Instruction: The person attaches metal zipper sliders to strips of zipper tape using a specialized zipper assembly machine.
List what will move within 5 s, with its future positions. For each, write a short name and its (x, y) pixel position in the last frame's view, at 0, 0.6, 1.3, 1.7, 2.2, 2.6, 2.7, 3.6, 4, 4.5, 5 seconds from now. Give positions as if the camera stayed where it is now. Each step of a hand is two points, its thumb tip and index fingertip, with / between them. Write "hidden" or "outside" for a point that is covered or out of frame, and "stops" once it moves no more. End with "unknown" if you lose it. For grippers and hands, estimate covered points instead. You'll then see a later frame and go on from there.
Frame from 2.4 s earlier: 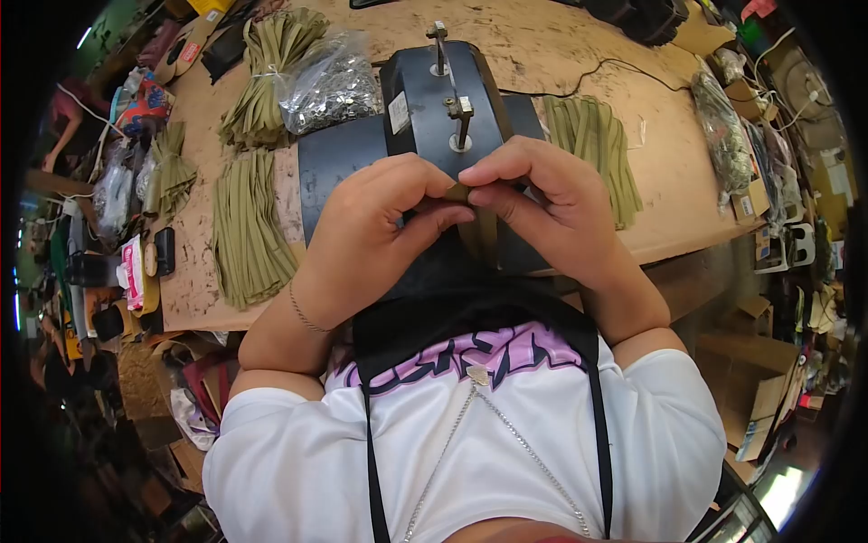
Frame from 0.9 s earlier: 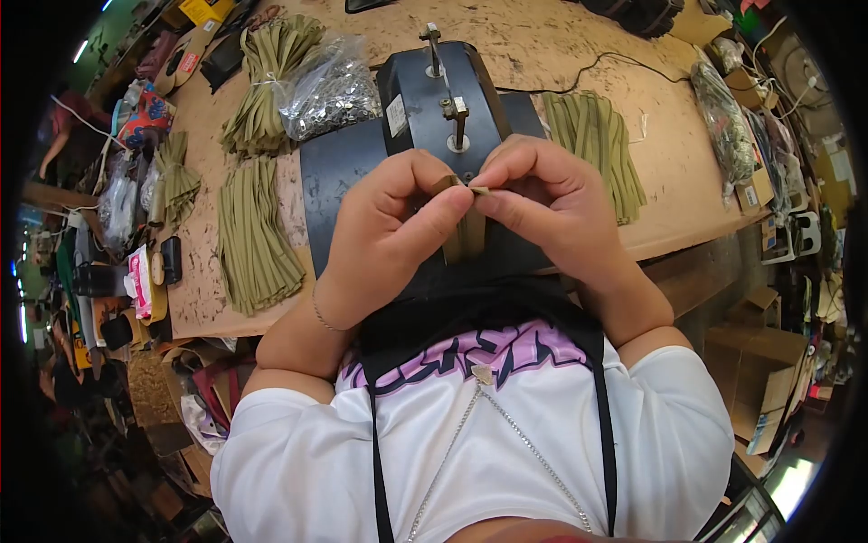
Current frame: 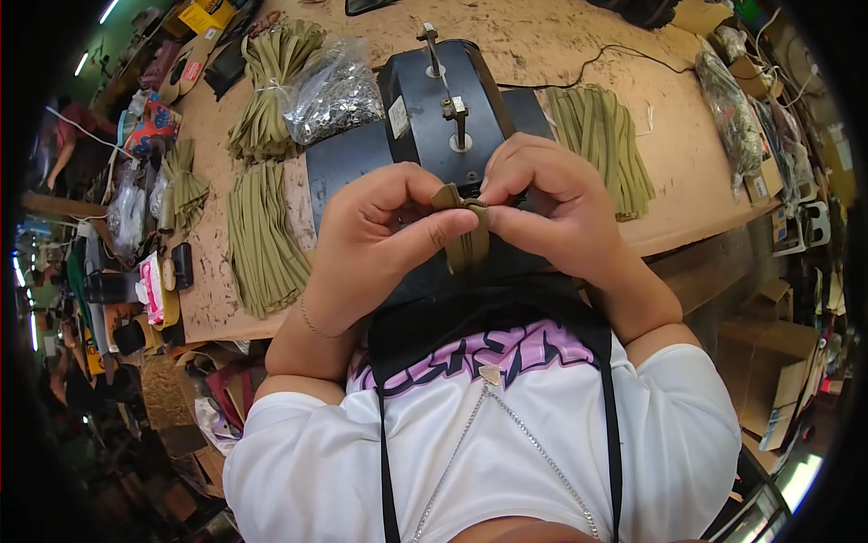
olive green zipper strip: (467, 247) (462, 235) (439, 178) (439, 169) (470, 185) (440, 162) (446, 167) (447, 179) (456, 192) (475, 209) (472, 232)
left hand: (466, 226)/(449, 215) (459, 201)/(459, 189) (427, 81)/(425, 64) (424, 85)/(424, 69) (447, 139)/(448, 121) (413, 83)/(411, 69) (420, 78)/(419, 65) (427, 136)/(428, 109) (430, 148)/(445, 132) (434, 182)/(439, 152) (454, 191)/(455, 181)
right hand: (489, 216)/(494, 205) (485, 199)/(487, 192) (487, 177)/(493, 183) (481, 183)/(491, 182) (477, 140)/(484, 131) (477, 170)/(503, 181) (483, 173)/(515, 188) (465, 145)/(467, 116) (461, 159)/(458, 145) (465, 164)/(468, 169) (471, 167)/(482, 155)

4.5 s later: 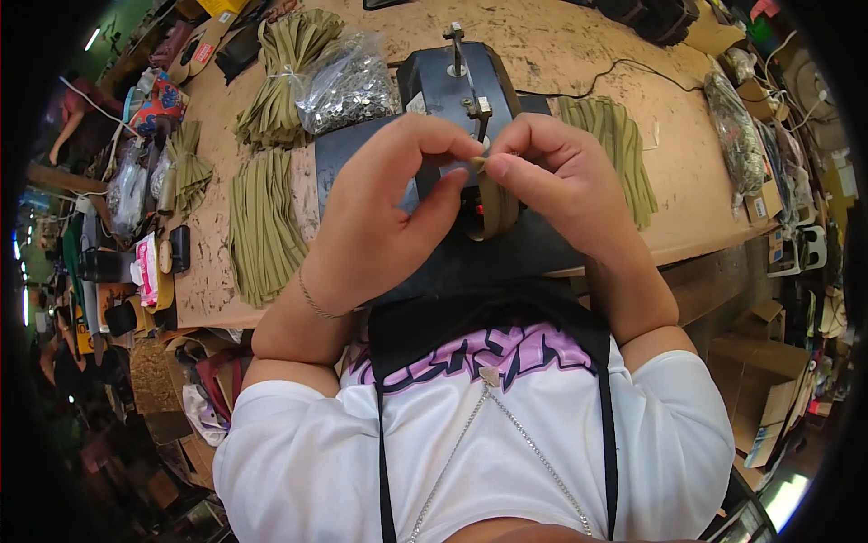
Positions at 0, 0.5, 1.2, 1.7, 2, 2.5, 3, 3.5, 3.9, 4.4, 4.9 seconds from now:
olive green zipper strip: (496, 208) (492, 230) (493, 200) (516, 157) (505, 148) (504, 145) (502, 141) (500, 155) (503, 158) (531, 185) (606, 161)
left hand: (458, 178)/(467, 149) (477, 188)/(478, 179) (478, 179)/(468, 170) (462, 158)/(452, 148) (436, 152)/(429, 143) (438, 90)/(432, 75) (448, 55)/(426, 72) (412, 75)/(392, 95) (500, 95)/(485, 81) (479, 127)/(461, 120) (253, 190)/(245, 200)
right hand: (490, 163)/(491, 168) (495, 167)/(506, 155) (502, 185)/(499, 152) (523, 94)/(522, 80) (489, 66)/(485, 58) (481, 56)/(477, 48) (498, 61)/(493, 50) (480, 57)/(478, 45) (529, 74)/(532, 58) (529, 213)/(513, 182) (611, 135)/(620, 141)

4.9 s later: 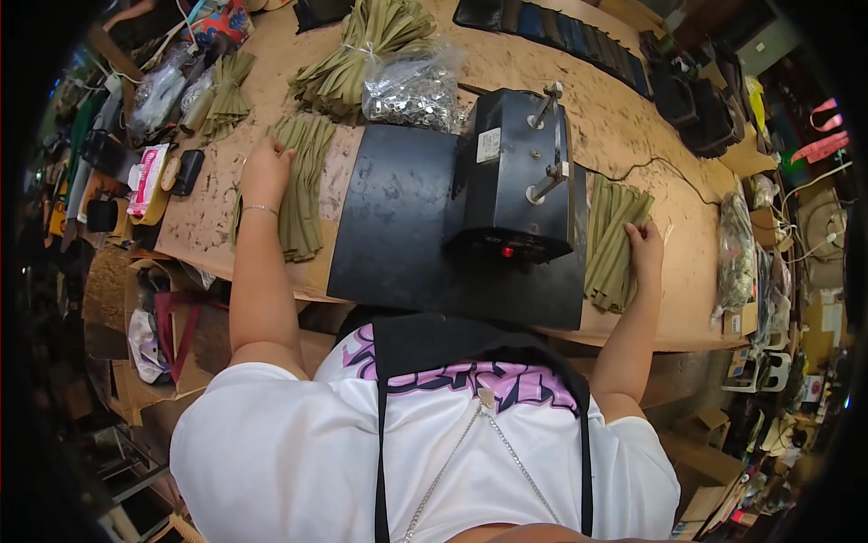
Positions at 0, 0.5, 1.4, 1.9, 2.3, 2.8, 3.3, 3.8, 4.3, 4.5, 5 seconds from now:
olive green zipper strip: hidden (391, 159) (529, 284) (552, 273) (539, 300) (552, 266) (538, 262) (545, 272) (529, 241) (520, 214) (522, 211)
left hand: (289, 147)/(277, 153) (418, 183)/(407, 171) (529, 258)/(528, 241) (545, 261)/(556, 252) (554, 261)/(554, 261) (559, 241)/(548, 236) (557, 218)/(547, 225) (557, 253)/(557, 225) (543, 208)/(556, 187) (535, 145)/(536, 129) (547, 135)/(551, 124)
right hand: (630, 223)/(635, 231) (641, 213)/(652, 217) (553, 272)/(563, 235) (577, 246)/(577, 237) (572, 272)/(577, 267) (578, 247)/(584, 238) (581, 229)/(584, 223) (568, 257)/(571, 245) (567, 226)/(568, 229) (562, 227)/(558, 239) (562, 229)/(559, 243)

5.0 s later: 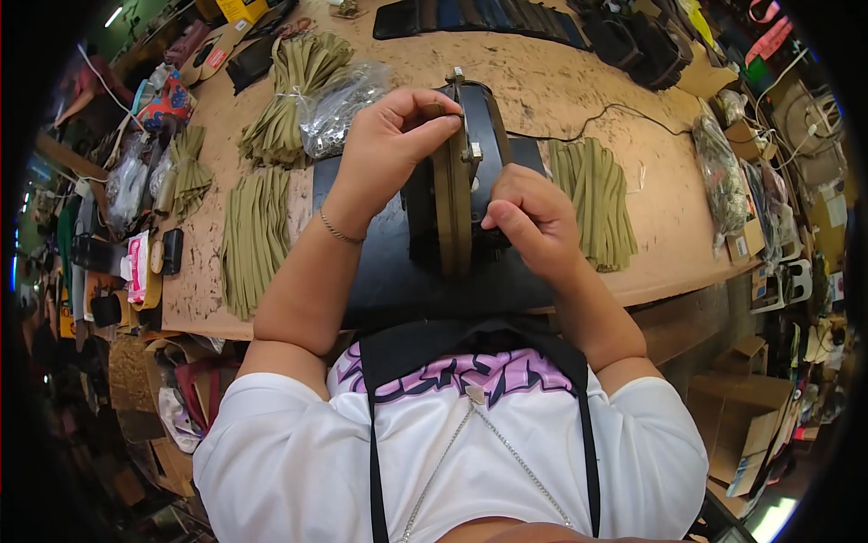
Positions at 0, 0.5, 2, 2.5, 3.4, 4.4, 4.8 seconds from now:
olive green zipper strip: (453, 204) (459, 216) (462, 212) (478, 241) (485, 240) (497, 221) (489, 198)
left hand: (453, 123)/(455, 111) (458, 166)/(458, 145) (443, 164)/(446, 139) (463, 188)/(474, 166) (465, 214)/(467, 197) (484, 203)/(484, 189) (423, 158)/(417, 156)
right hand: (490, 210)/(495, 225) (482, 177)/(485, 157) (482, 177)/(493, 152) (478, 202)/(479, 186) (489, 196)/(498, 196) (504, 199)/(507, 182) (482, 124)/(477, 112)

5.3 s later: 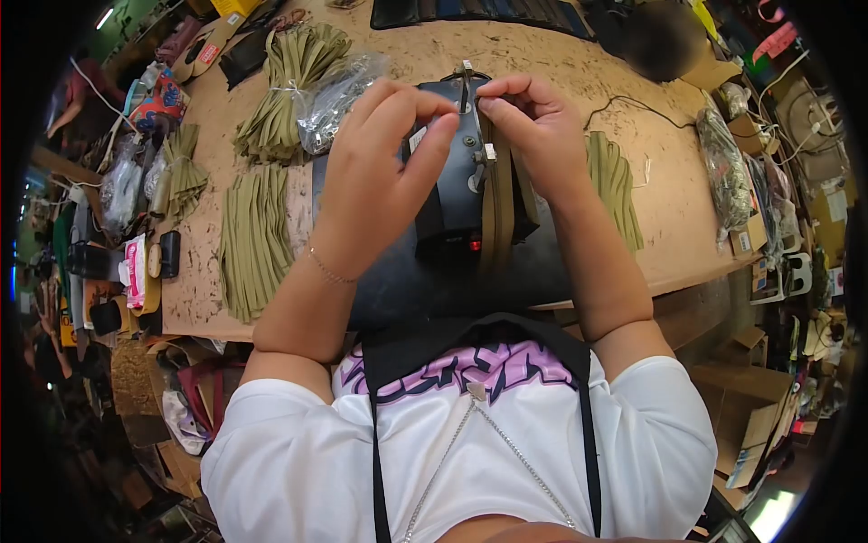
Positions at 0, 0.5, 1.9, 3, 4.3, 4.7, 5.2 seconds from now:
olive green zipper strip: (498, 201) (504, 197) (507, 219) (538, 227) hidden hidden hidden
olive green zipper strip: hidden hidden hidden hidden (509, 267) (477, 295) (486, 284)
left hand: (449, 126)/(442, 116) (462, 103)/(445, 110) (496, 153)/(487, 151) (500, 174)/(480, 171) (484, 275)/(481, 262) (466, 258)/(465, 248) (481, 244)/(482, 233)
right hand: (486, 104)/(483, 94) (502, 109)/(497, 98) (529, 147)/(523, 132) (540, 229)/(547, 170) (507, 244)/(518, 170) (495, 262)/(491, 242) (506, 228)/(504, 218)

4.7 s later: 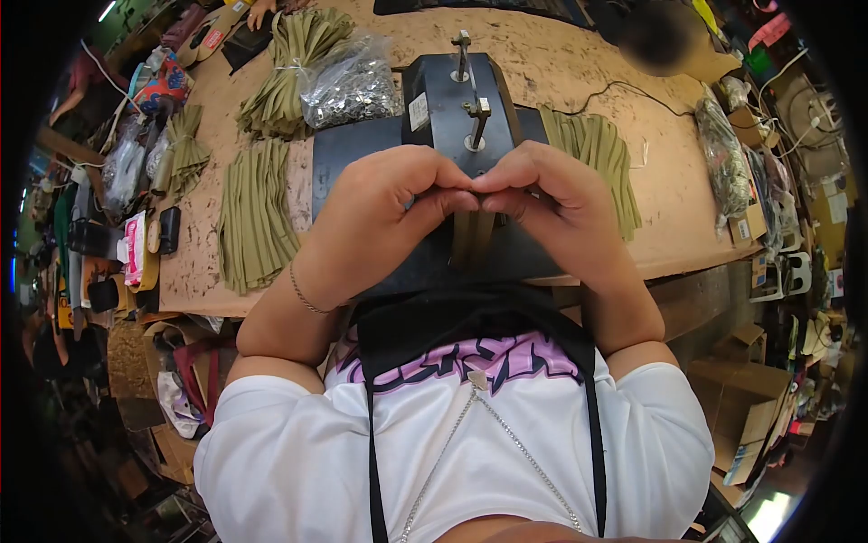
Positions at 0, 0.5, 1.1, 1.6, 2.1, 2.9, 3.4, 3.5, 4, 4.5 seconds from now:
olive green zipper strip: (472, 238) (480, 228) (484, 225) (482, 223) (483, 228) (466, 227) (452, 163) (456, 162) (458, 167) (480, 164)
left hand: (461, 202)/(460, 191) (476, 189)/(476, 174) (489, 199)/(479, 185) (478, 177)/(475, 183) (485, 202)/(478, 190) (473, 190)/(483, 170) (455, 81)/(456, 68) (458, 81)/(459, 68) (460, 102)/(459, 87) (464, 112)/(467, 96)
right hand: (489, 205)/(485, 182) (500, 173)/(498, 164) (510, 193)/(509, 175) (502, 184)/(506, 176) (506, 186)/(508, 172) (502, 186)/(502, 179) (495, 172)/(499, 175) (495, 173)/(499, 175) (508, 130)/(514, 124) (506, 121)/(517, 130)

